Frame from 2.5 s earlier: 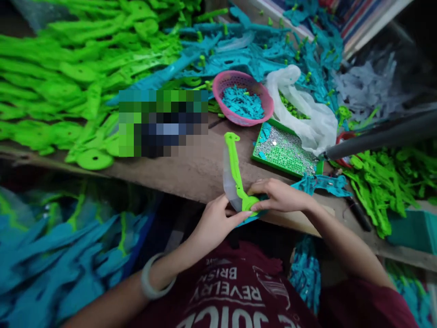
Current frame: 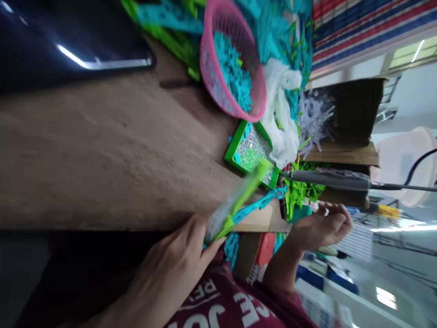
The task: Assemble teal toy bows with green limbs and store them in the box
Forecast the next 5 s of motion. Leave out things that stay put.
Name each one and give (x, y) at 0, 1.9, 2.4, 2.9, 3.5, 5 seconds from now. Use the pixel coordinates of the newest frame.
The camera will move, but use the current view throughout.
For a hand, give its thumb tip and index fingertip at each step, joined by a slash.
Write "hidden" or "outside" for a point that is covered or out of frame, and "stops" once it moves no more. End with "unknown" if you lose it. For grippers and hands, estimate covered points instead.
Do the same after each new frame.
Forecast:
green limb with translucent blade: (239, 199) (212, 168) (213, 161) (209, 176) stops
gray electric screwdriver: (328, 179) (348, 212) (324, 232) (296, 257) (313, 170) (342, 193)
left hand: (218, 235)/(215, 227) (221, 225)/(232, 211) (219, 223)/(229, 216) (224, 227)/(233, 218) (220, 223)/(236, 214) (229, 225)/(234, 213)
right hand: (312, 204)/(306, 190) (323, 201)/(318, 185) unknown

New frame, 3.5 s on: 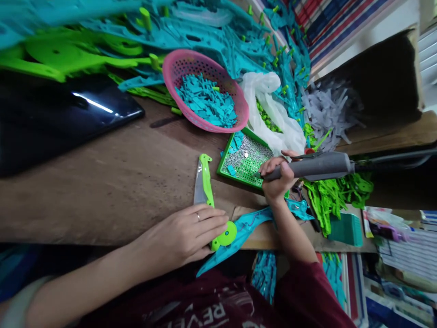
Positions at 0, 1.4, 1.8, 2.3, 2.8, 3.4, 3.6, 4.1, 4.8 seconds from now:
green limb with translucent blade: (206, 193) (207, 192) (205, 193) (208, 195) (206, 196) (204, 194) (205, 196) (207, 197) (210, 210)
gray electric screwdriver: (311, 168) (340, 194) (309, 160) hidden hidden (312, 162) (341, 167) (256, 119) (390, 158)
left hand: (215, 240)/(231, 229) (220, 242)/(230, 229) (219, 242)/(230, 228) (213, 246)/(229, 234) (208, 245)/(229, 234) (207, 244)/(232, 234) (210, 246)/(231, 236) (213, 247)/(229, 236) (243, 156)/(238, 160)
right hand: (286, 162)/(285, 157) (289, 185)/(268, 176) (276, 157)/(279, 151) unknown

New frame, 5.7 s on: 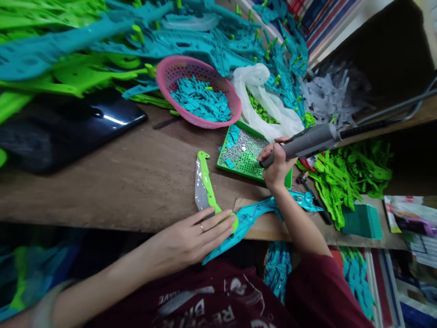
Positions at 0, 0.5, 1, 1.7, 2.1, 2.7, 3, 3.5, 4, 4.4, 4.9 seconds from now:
green limb with translucent blade: (207, 190) (207, 189) (206, 191) (167, 174) stops
gray electric screwdriver: (304, 144) (309, 125) (358, 167) (394, 198) (355, 158) stops
left hand: (216, 246)/(235, 231) (218, 240)/(234, 226) (216, 241)/(233, 228) (256, 234)/(266, 210) (257, 194)/(259, 181) (250, 221)/(252, 206) (264, 237)/(268, 215) (253, 233)/(265, 229) (328, 272)/(336, 269) (334, 258)/(328, 256) unknown
right hand: (275, 144)/(278, 142) (268, 122)/(264, 117) unknown

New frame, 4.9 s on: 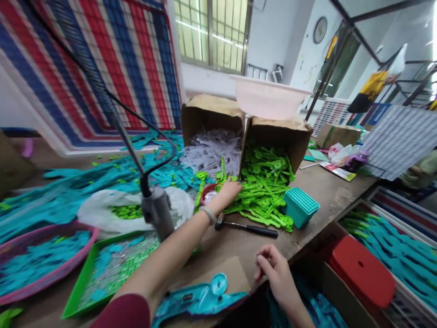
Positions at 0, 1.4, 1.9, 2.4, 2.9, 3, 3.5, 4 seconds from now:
right hand: (256, 248)/(256, 252) outside outside outside (192, 327)/outside (191, 321)/outside (201, 313)/(197, 315) (202, 318)/outside

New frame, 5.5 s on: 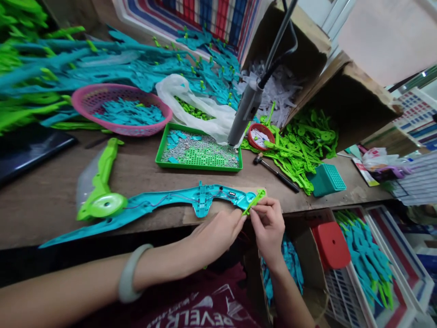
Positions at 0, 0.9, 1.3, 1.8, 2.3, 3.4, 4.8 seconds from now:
green limb half with round hub: (249, 208) (316, 168) (263, 195) (251, 201) (253, 196) stops
left hand: (243, 217)/(236, 231) (281, 203)/(273, 180) (250, 199)/(246, 201) (235, 211)/(238, 210) (236, 207)/(230, 215) (235, 196)/(235, 201) (230, 196)/(227, 204)
right hand: (253, 210)/(251, 212) (346, 183)/(357, 178) (278, 184)/(282, 184) (264, 186)/(268, 185) (253, 199)/(250, 200) (249, 199)/(249, 203) (234, 201)/(234, 205)

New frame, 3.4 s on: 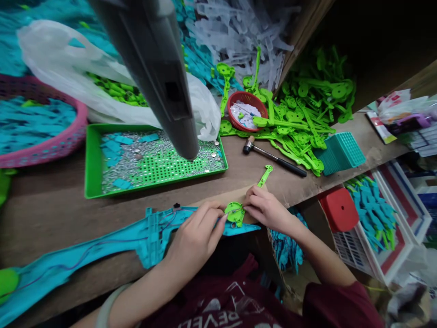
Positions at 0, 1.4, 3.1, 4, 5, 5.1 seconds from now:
green limb half with round hub: (250, 196) (251, 194) (245, 191) (246, 184) (247, 191) (247, 191)
left hand: (223, 218)/(226, 222) (219, 210)/(218, 219) (224, 212)/(225, 201) (221, 239)/(227, 223) (229, 231)/(230, 216) (237, 231)/(232, 217)
right hand: (245, 208)/(246, 213) (227, 214)/(228, 217) (226, 227)/(216, 219) (242, 203)/(233, 204) (279, 40)/(267, 60) (283, 39)/(272, 56)

